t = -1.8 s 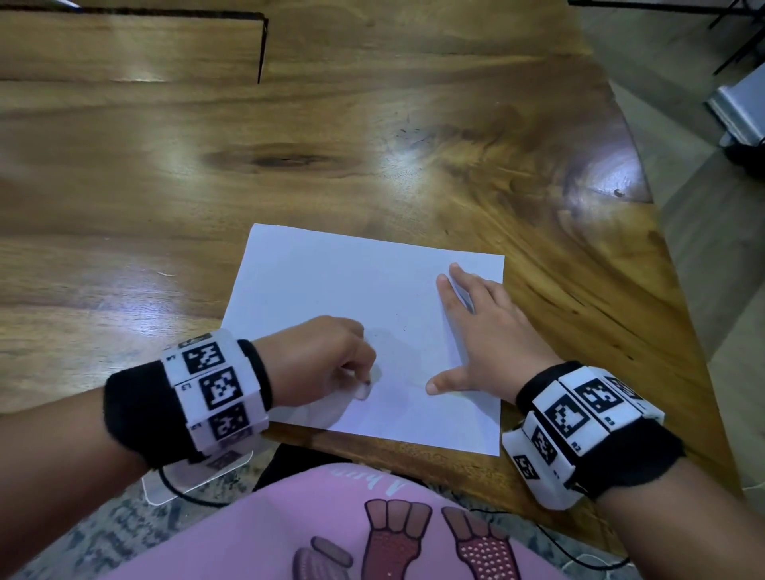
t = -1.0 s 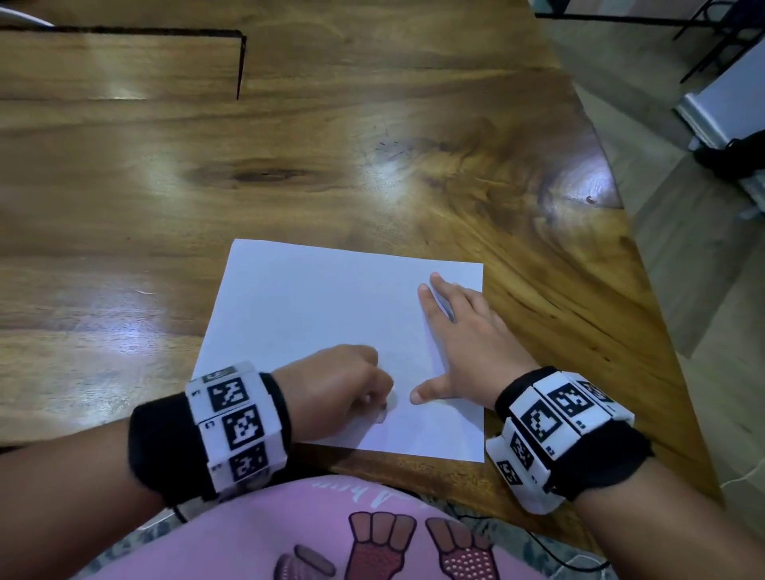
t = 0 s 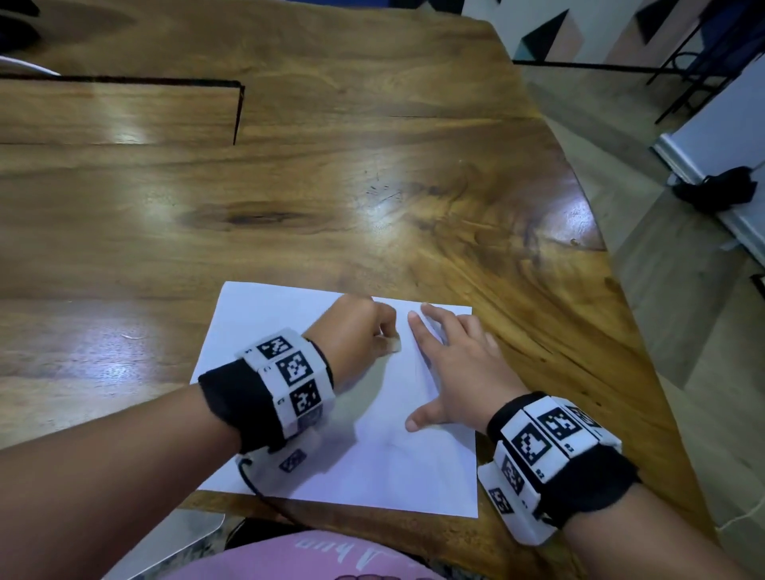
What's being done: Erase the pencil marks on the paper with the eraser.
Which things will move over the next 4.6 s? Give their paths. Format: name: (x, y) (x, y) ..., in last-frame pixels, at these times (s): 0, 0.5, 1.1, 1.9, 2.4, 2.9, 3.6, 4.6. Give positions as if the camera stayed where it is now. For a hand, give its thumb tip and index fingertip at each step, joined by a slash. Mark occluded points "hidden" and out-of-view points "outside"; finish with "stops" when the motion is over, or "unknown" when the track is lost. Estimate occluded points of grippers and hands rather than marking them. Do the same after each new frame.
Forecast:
small white eraser: (391, 344) (385, 306) (411, 361) (386, 400) (398, 326) (388, 391) (384, 359) (380, 415)
left hand: (397, 337)/(390, 336) (387, 300)/(387, 298) (414, 351)/(417, 348) (392, 396)/(388, 399) (403, 318)/(399, 318) (390, 383)/(392, 386) (387, 351)/(388, 349) (379, 401)/(386, 407)
right hand: (399, 421)/(407, 304) (399, 421)/(406, 306) (400, 422)/(414, 306) (398, 421)/(421, 304) (399, 422)/(420, 304) (400, 421)/(407, 308) (396, 429)/(407, 310) (406, 425)/(424, 311)

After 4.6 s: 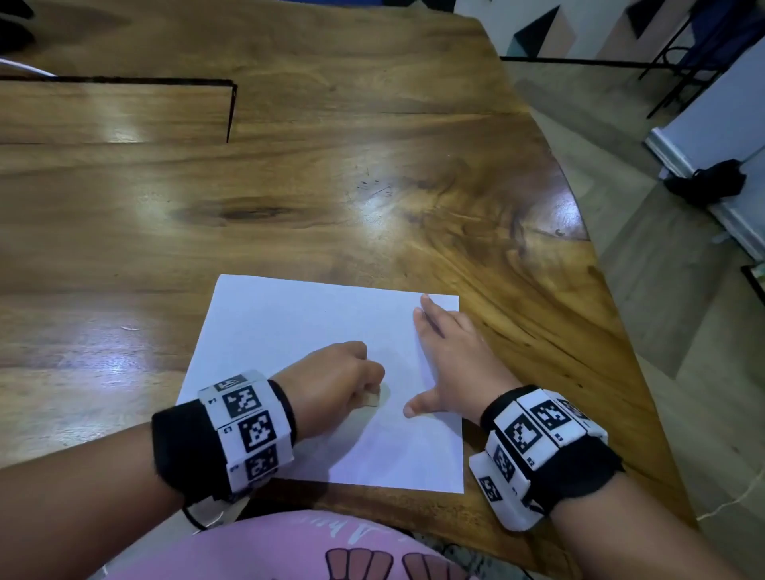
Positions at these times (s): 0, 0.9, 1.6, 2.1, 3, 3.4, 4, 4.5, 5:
small white eraser: (371, 398) (401, 388) (371, 375) (358, 395) (352, 311) (377, 391) (405, 333) (403, 352) (392, 393)
left hand: (369, 385)/(376, 391) (395, 376)/(399, 380) (372, 367)/(370, 374) (359, 382)/(363, 389) (358, 303)/(352, 302) (381, 379)/(382, 379) (410, 327)/(409, 323) (404, 345)/(408, 341) (387, 385)/(394, 388)
right hand: (396, 408)/(413, 300) (398, 413)/(422, 302) (401, 415)/(398, 306) (396, 412)/(399, 305) (379, 409)/(396, 305) (381, 413)/(396, 304) (402, 430)/(427, 308) stops

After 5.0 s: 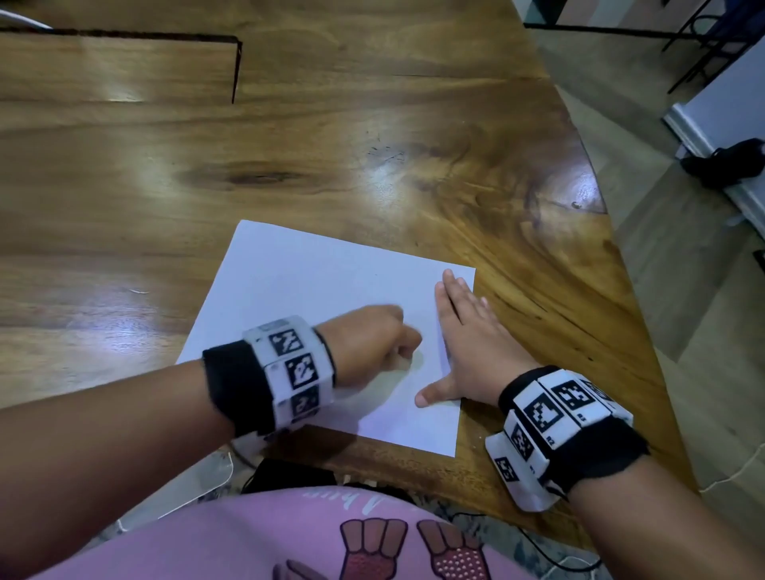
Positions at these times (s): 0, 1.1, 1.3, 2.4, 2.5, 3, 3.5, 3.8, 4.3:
small white eraser: (402, 361) (373, 356) (365, 371) (361, 389) (397, 363) (370, 403) (427, 329) (414, 383) (413, 387)
left hand: (396, 353)/(403, 356) (380, 354)/(378, 355) (366, 359)/(374, 365) (364, 380)/(368, 383) (399, 358)/(402, 358) (371, 384)/(378, 388) (428, 323)/(428, 323) (422, 375)/(422, 375) (418, 384)/(418, 383)
right hand: (407, 402)/(438, 278) (405, 403)/(437, 279) (406, 402)/(438, 279) (406, 402)/(438, 279) (406, 403)/(438, 279) (419, 408)/(446, 282) (429, 417)/(458, 285) stops

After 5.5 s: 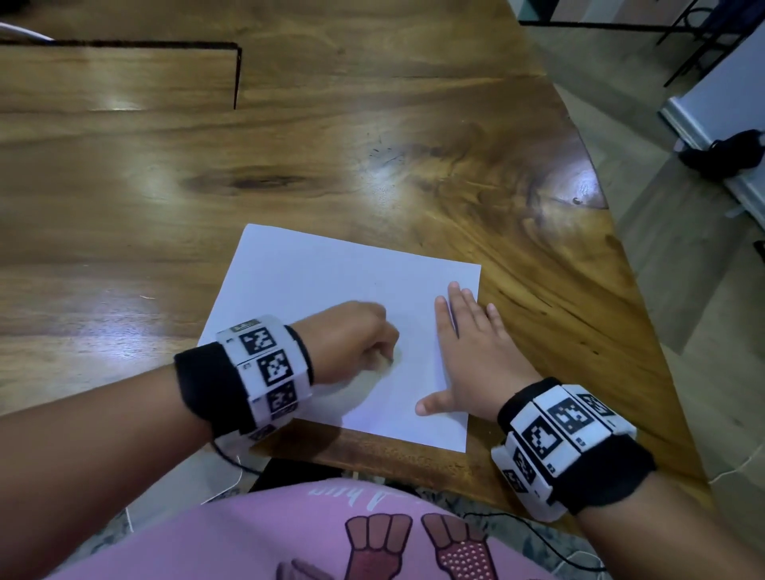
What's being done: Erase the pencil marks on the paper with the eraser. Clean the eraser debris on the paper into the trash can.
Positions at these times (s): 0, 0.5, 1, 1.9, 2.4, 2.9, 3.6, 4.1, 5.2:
small white eraser: (381, 362) (385, 353) (376, 378) (375, 374) (376, 354) (384, 374) (409, 376) (377, 307) (349, 190)
left hand: (382, 358)/(383, 359) (380, 341)/(382, 351) (369, 362)/(377, 371) (381, 368)/(380, 367) (373, 339)/(378, 347) (385, 362)/(386, 364) (410, 368)/(414, 370) (371, 301)/(384, 289) (249, 298)/(242, 247)
right hand: (408, 404)/(440, 292) (408, 404)/(440, 291) (409, 405)/(441, 291) (410, 410)/(431, 284) (410, 409)/(431, 283) (411, 410)/(432, 284) (411, 407)/(431, 280) (407, 390)/(426, 278) (455, 282)/(465, 278)

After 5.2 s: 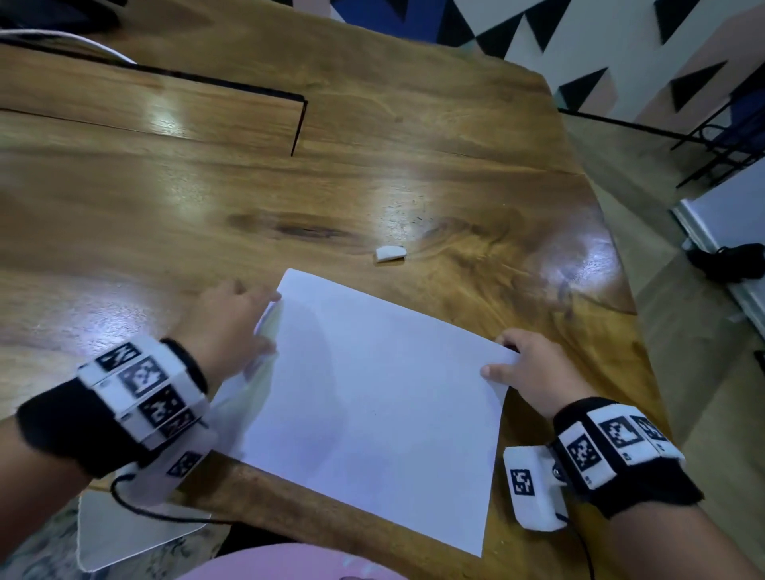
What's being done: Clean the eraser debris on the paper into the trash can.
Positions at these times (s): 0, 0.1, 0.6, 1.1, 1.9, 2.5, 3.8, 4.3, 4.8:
white paper sheet: (365, 401) (363, 400) (376, 408) (356, 422) (103, 482) outside outside outside outside
left hand: (276, 349)/(279, 294) (269, 363)/(270, 309) (266, 379)/(274, 334) (235, 421)/(234, 383) outside outside outside outside outside
right hand: (483, 366)/(494, 365) (487, 364)/(489, 363) (496, 365)/(486, 364) (475, 356)/(473, 343) (248, 372)/(227, 350) outside (128, 484)/(102, 471) outside outside/(109, 576)

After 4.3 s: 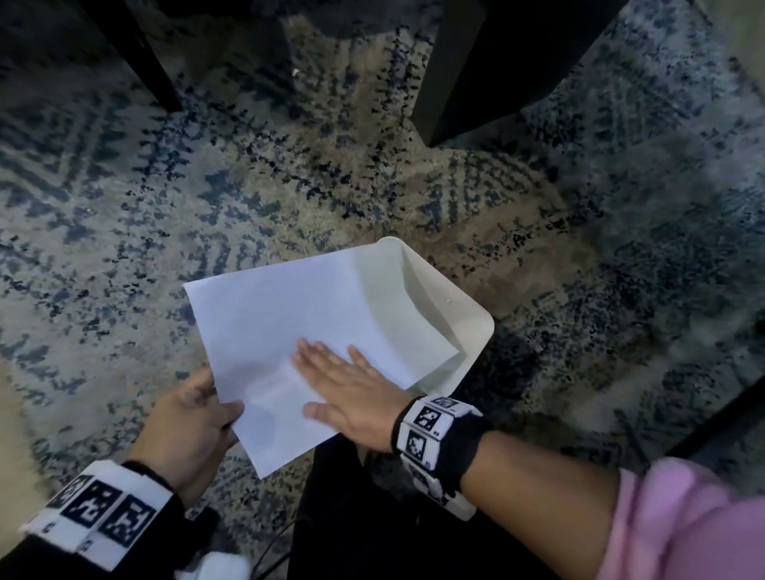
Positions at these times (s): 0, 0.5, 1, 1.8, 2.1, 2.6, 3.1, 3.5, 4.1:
white paper sheet: (313, 343) (324, 360) (321, 354) (306, 381) (319, 381) (294, 409) (299, 410) (316, 386) (307, 389)
left hand: (245, 399)/(261, 356) (263, 402)/(280, 362) (272, 401)/(295, 357) (255, 429)/(279, 392) (258, 432)/(283, 384) (254, 480)/(265, 408) (258, 462)/(280, 405) (274, 453)/(300, 386) (266, 457)/(293, 401)
right hand: (305, 403)/(296, 350) (350, 388)/(349, 341) (355, 401)/(353, 354) (355, 354)/(358, 316) (329, 363)/(332, 314) (322, 369)/(332, 325) (372, 345)/(392, 310) (340, 421)/(331, 371) (348, 347)/(358, 300)

